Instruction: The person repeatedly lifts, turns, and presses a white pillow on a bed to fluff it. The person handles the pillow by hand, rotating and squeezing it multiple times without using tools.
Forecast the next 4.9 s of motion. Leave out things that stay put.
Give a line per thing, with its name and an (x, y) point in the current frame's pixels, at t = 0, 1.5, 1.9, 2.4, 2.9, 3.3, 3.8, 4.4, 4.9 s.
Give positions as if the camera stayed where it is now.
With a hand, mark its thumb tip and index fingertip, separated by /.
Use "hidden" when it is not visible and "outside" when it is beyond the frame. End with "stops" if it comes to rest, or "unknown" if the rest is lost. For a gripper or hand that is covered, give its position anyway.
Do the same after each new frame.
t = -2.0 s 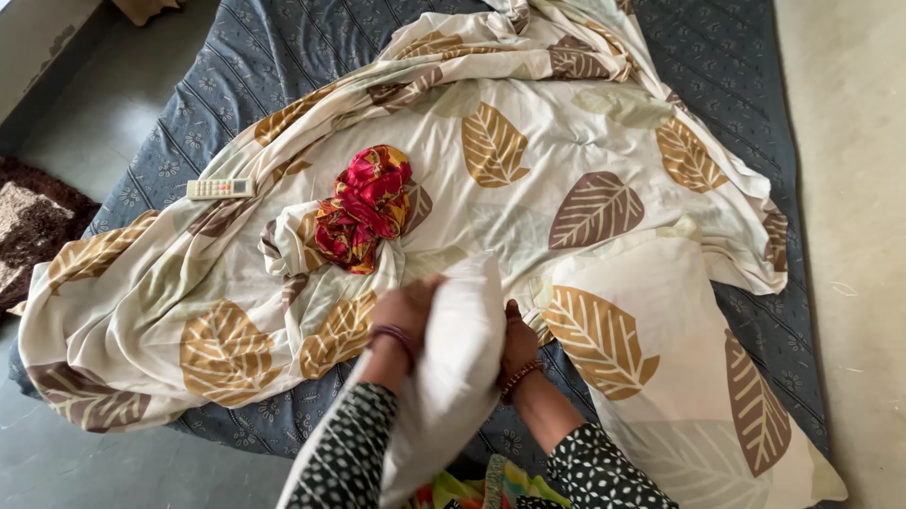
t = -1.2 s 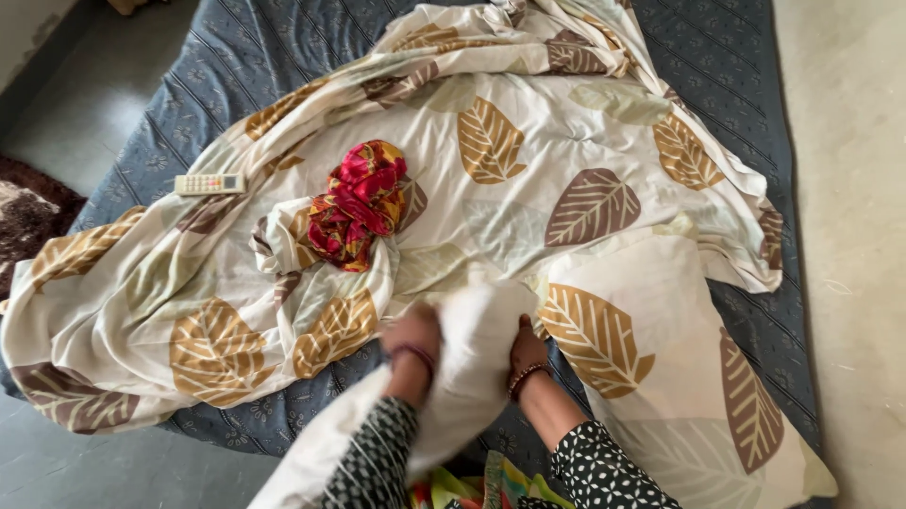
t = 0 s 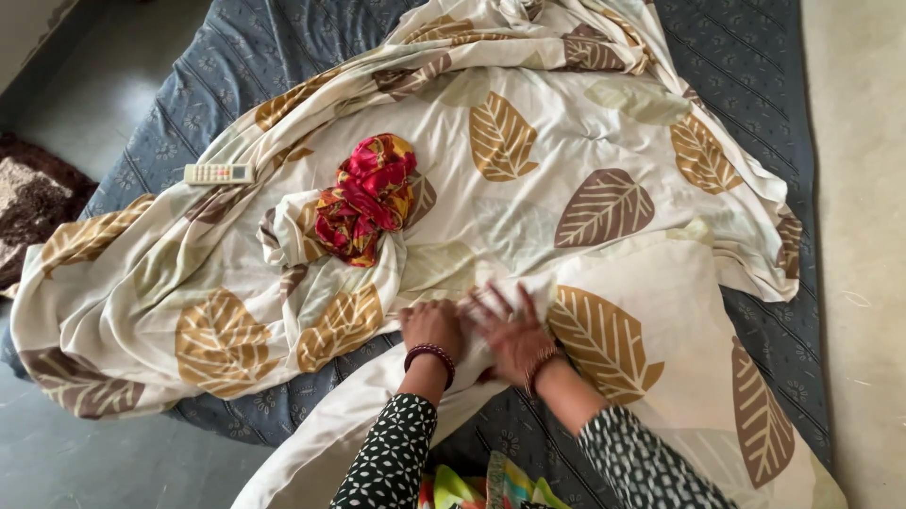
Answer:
plain white pillow: (411, 396) (400, 334) (400, 338) (407, 323) (411, 322) (403, 330) (415, 325) stops
left hand: (452, 318)/(449, 308) (394, 386)/(404, 302) (405, 391)/(401, 316) (414, 365)/(401, 290) (414, 316)/(410, 279) (324, 348)/(320, 309) (359, 352)/(353, 319) (363, 352)/(358, 323) (365, 344)/(354, 299)
right hand: (487, 357)/(464, 310) (474, 358)/(459, 301) (480, 359)/(451, 281) (467, 322)/(439, 273) (456, 337)/(445, 272) (417, 352)/(396, 284) (413, 315)/(378, 289) (406, 329)/(377, 290) (502, 318)/(487, 294)

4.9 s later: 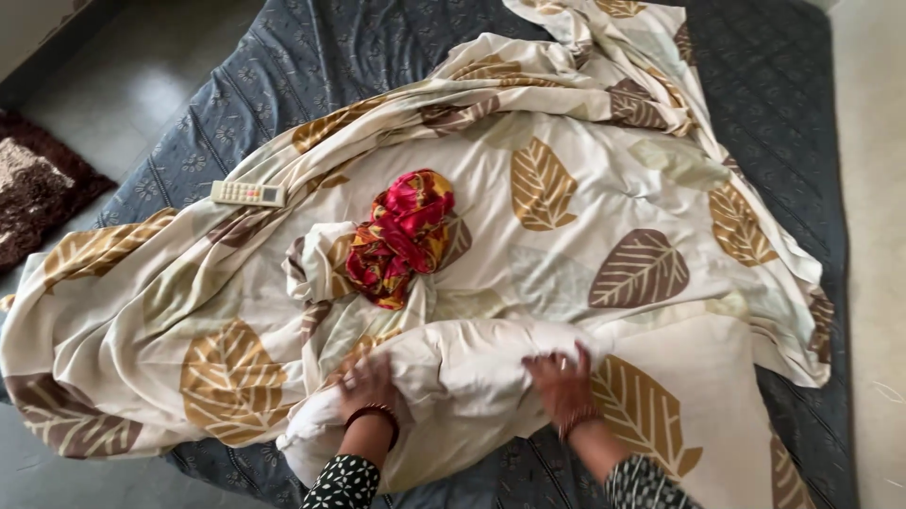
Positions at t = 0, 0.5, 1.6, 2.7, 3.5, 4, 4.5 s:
plain white pillow: (446, 393) (424, 393) (427, 392) (441, 386) (403, 454) (456, 428) (414, 381)
left hand: (394, 406)/(387, 352) (529, 386)/(520, 334) (548, 384)/(563, 355) (478, 435)/(471, 353) (492, 381)/(487, 374) (502, 337)/(502, 333) (328, 418)/(303, 367)
right hand: (544, 392)/(528, 362) (545, 395)/(585, 384) (567, 426)/(583, 410) (514, 406)/(514, 353) (532, 387)/(541, 368) (540, 394)/(542, 364) (508, 416)/(509, 391)

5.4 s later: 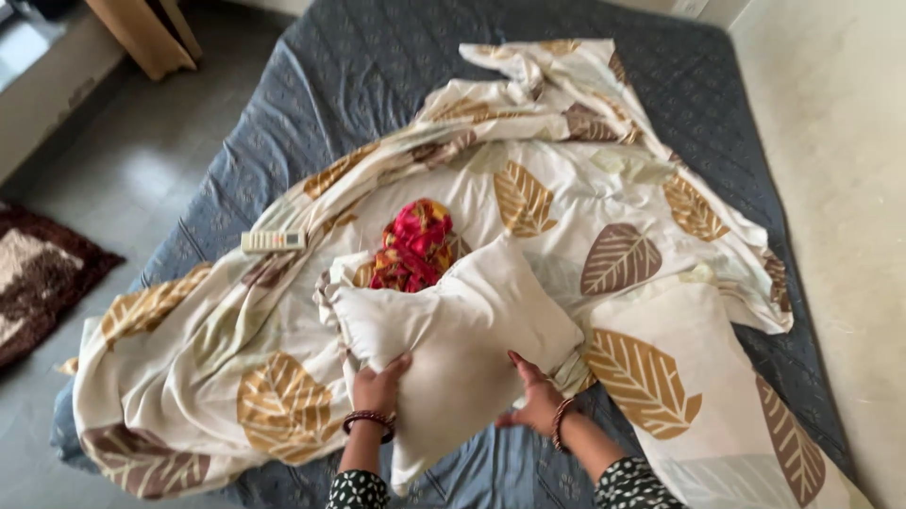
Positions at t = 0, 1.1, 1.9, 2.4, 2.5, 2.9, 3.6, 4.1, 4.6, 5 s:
plain white pillow: (453, 351) (514, 317) (521, 270) (531, 295) (530, 287) (531, 264) (528, 269) (521, 232) (518, 242) (530, 214)
left hand: (406, 358)/(400, 370) (464, 275)/(464, 279) (475, 228)/(474, 229) (508, 297)/(489, 292) (492, 289)/(493, 284) (466, 247)/(468, 244) (493, 223)/(490, 214) (480, 217)/(478, 249) (437, 186)/(449, 229) (442, 163)/(456, 203)
right hand: (498, 423)/(512, 350) (551, 283)/(533, 256) (586, 237)/(558, 223) (593, 250)/(553, 240) (603, 234)/(568, 234) (626, 211)/(587, 225) (548, 240)/(510, 259) (581, 213)/(539, 226) (638, 187)/(597, 196) (641, 180)/(604, 185)

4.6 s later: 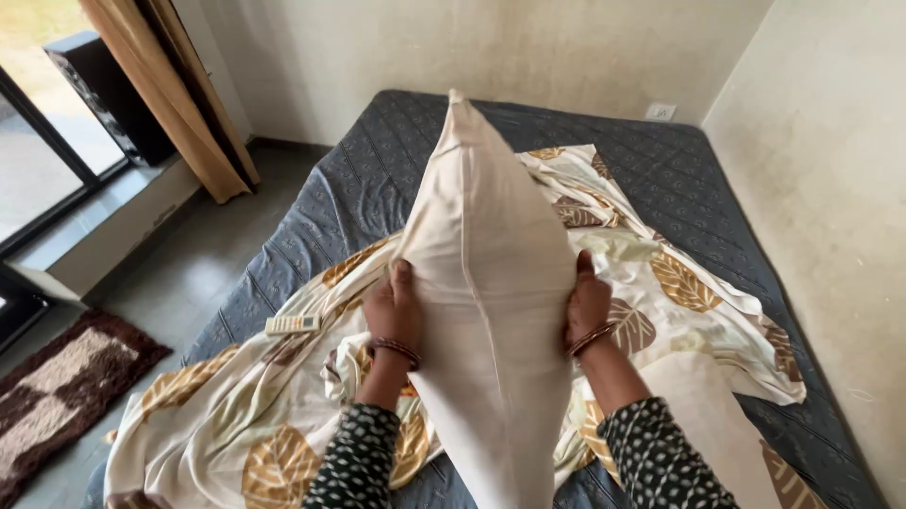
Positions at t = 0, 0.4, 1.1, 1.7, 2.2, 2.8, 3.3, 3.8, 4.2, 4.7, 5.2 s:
plain white pillow: (484, 311) (491, 286) (504, 338) (515, 342) (498, 337) (474, 368) (536, 335) (504, 339) (499, 357) (498, 369) (489, 380)
left hand: (405, 265)/(419, 301) (406, 246)/(424, 278) (468, 281)/(436, 264) (472, 278)/(484, 291) (442, 285)/(447, 305) (393, 280)/(411, 282) (493, 271)/(479, 257) (437, 251)/(445, 292) (432, 284)/(441, 316) (440, 292)/(449, 324) (424, 315)/(439, 329)
right hand: (589, 260)/(558, 270) (589, 253)/(563, 260) (530, 284)/(517, 273) (528, 276)/(510, 278) (528, 274)/(509, 285) (540, 324)/(528, 288) (554, 299)/(548, 286) (583, 285)/(571, 282) (578, 285)/(560, 294) (552, 311)/(544, 304) (527, 373)/(515, 346)

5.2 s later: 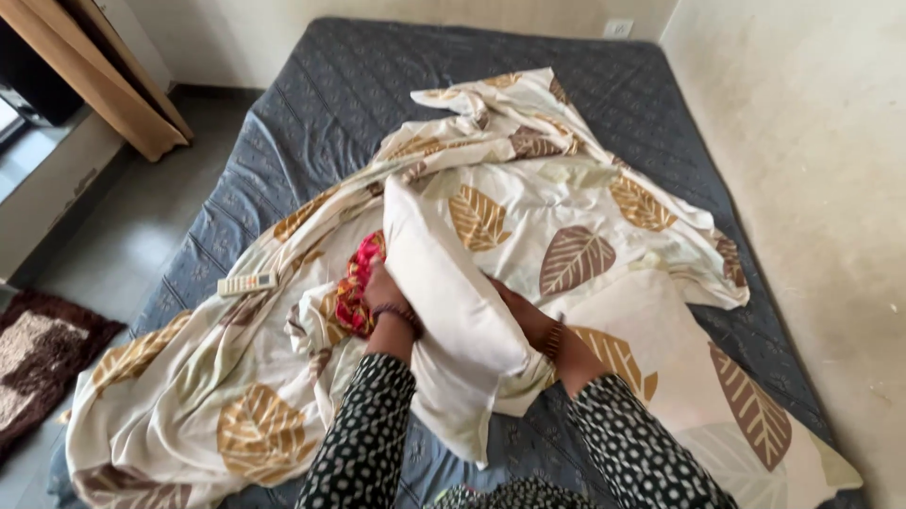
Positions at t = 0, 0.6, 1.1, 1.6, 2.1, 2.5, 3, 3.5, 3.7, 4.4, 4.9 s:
plain white pillow: (450, 311) (456, 301) (443, 298) (437, 307) (449, 319) (450, 315) (441, 314) (436, 336) (443, 346) (436, 350) (445, 330)
left hand: (378, 253)/(396, 267) (456, 314)/(430, 273) (411, 284)/(403, 264) (394, 296)/(394, 274) (393, 308)/(396, 307) (419, 283)/(410, 295) (389, 281)/(382, 297) (382, 265)/(383, 266) (422, 268)/(424, 272) (394, 266)/(392, 268) (423, 356)/(408, 350)
right hand: (485, 300)/(472, 274) (473, 290)/(472, 277) (464, 280)/(466, 255) (472, 281)/(473, 276) (492, 279)/(481, 274) (473, 262)/(480, 276) (479, 264)/(474, 258) (486, 260)/(474, 270) (452, 261)/(449, 266) (455, 257)/(462, 259) (486, 244)/(480, 254)

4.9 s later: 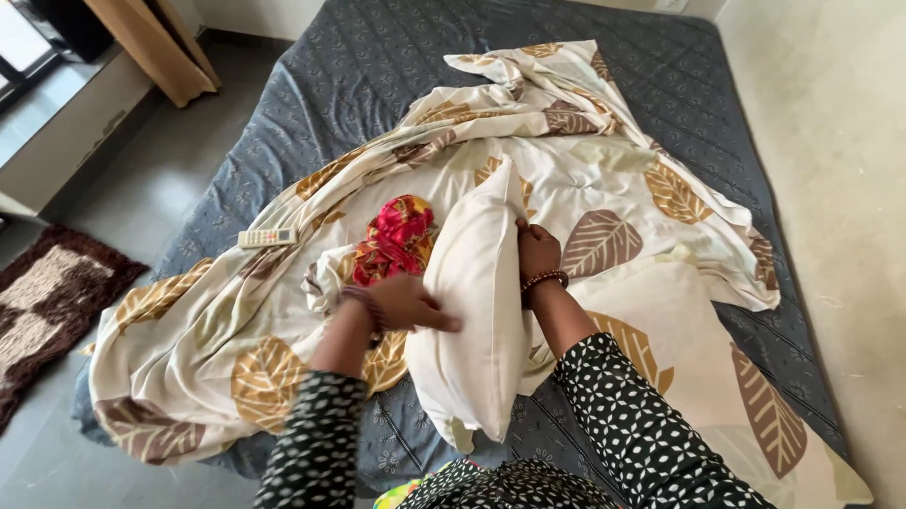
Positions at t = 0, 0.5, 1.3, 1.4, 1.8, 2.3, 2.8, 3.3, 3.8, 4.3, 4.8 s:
plain white pillow: (470, 304) (464, 292) (461, 284) (466, 280) (473, 278) (473, 277) (477, 280) (480, 288) (481, 287) (476, 284) (473, 279)
left hand: (447, 327)/(432, 320) (446, 263)/(440, 266) (469, 280)/(455, 288) (467, 267)/(458, 281) (440, 242)/(450, 239) (460, 244)/(449, 262) (476, 244)/(477, 223) (460, 236)/(459, 229) (464, 237)/(466, 229) (462, 266)/(455, 265) (443, 248)/(438, 249)
right hand: (520, 221)/(512, 231) (483, 270)/(490, 281) (498, 286)/(490, 265) (502, 266)/(498, 253) (520, 243)/(519, 234) (480, 258)/(499, 264) (497, 239)/(494, 228) (513, 251)/(504, 230) (507, 248)/(500, 231) (496, 254)/(488, 225) (503, 255)/(504, 244)

